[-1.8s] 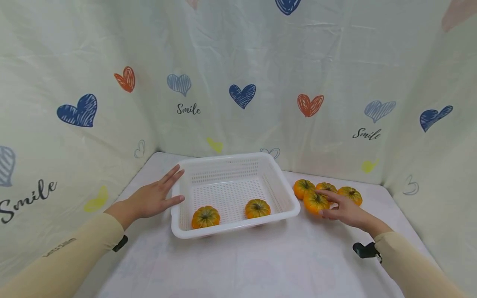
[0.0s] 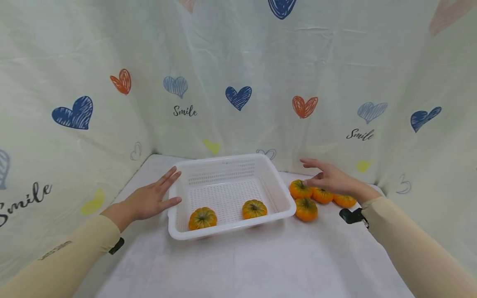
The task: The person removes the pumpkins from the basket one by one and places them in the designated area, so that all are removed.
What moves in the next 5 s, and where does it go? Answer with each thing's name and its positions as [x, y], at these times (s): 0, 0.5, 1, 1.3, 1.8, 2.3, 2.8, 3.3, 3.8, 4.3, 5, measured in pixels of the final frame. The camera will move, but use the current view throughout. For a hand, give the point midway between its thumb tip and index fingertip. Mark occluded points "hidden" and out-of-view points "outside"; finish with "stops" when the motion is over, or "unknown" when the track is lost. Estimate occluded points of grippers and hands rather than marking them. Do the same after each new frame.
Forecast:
small orange pumpkin: [254, 210] [254, 210] [254, 210] [251, 210] [237, 208] [232, 205] [231, 206] [230, 205] [230, 194] [235, 183] [259, 171]
right hand: [300, 175] [253, 180] [249, 198] [248, 204] [236, 201] [230, 204] [228, 205] [226, 206] [227, 194] [232, 184] [258, 170]

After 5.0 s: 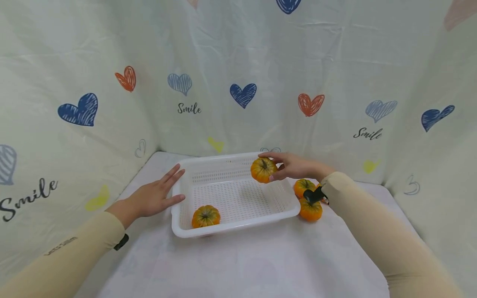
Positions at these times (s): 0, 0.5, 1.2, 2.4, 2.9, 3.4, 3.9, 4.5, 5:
small orange pumpkin: [263, 170] [294, 169] [328, 190] [333, 213] stops
right hand: [262, 169] [294, 169] [331, 189] [334, 213] [333, 212] [334, 212] [340, 210] [321, 171] [249, 164]

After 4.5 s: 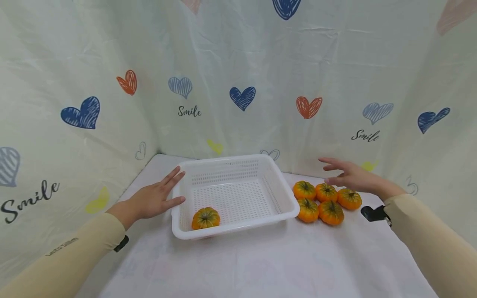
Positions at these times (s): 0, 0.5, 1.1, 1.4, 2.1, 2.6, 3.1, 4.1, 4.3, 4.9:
small orange pumpkin: [206, 219] [206, 219] [206, 219] [206, 219] [206, 219] [205, 220] [207, 217] [219, 196] [221, 190] [254, 173]
right hand: [320, 172] [248, 165] [212, 196] [208, 208] [202, 219] [200, 219] [201, 216] [215, 193] [218, 187] [254, 168]

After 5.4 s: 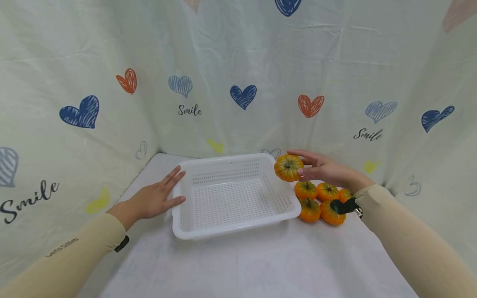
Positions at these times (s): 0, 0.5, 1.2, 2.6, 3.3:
small orange pumpkin: [288, 167] [324, 186] [350, 204] [357, 219] [357, 218]
right hand: [292, 165] [328, 180] [357, 200] [367, 218] [368, 218]

